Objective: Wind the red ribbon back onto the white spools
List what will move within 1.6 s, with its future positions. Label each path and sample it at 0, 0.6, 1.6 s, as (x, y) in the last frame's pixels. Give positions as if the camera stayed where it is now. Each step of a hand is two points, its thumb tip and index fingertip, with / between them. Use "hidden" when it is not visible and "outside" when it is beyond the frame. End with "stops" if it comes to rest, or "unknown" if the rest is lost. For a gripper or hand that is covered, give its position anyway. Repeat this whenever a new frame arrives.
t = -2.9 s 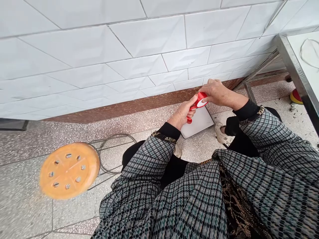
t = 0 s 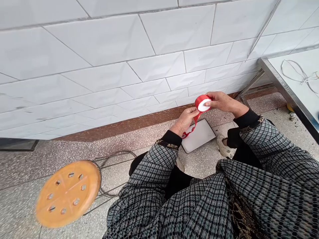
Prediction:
left hand: (203, 110)/(201, 112) (200, 112)/(195, 115) (194, 99)/(197, 106)
right hand: (203, 105)/(203, 103) (206, 110)/(207, 108) (198, 109)/(198, 104)

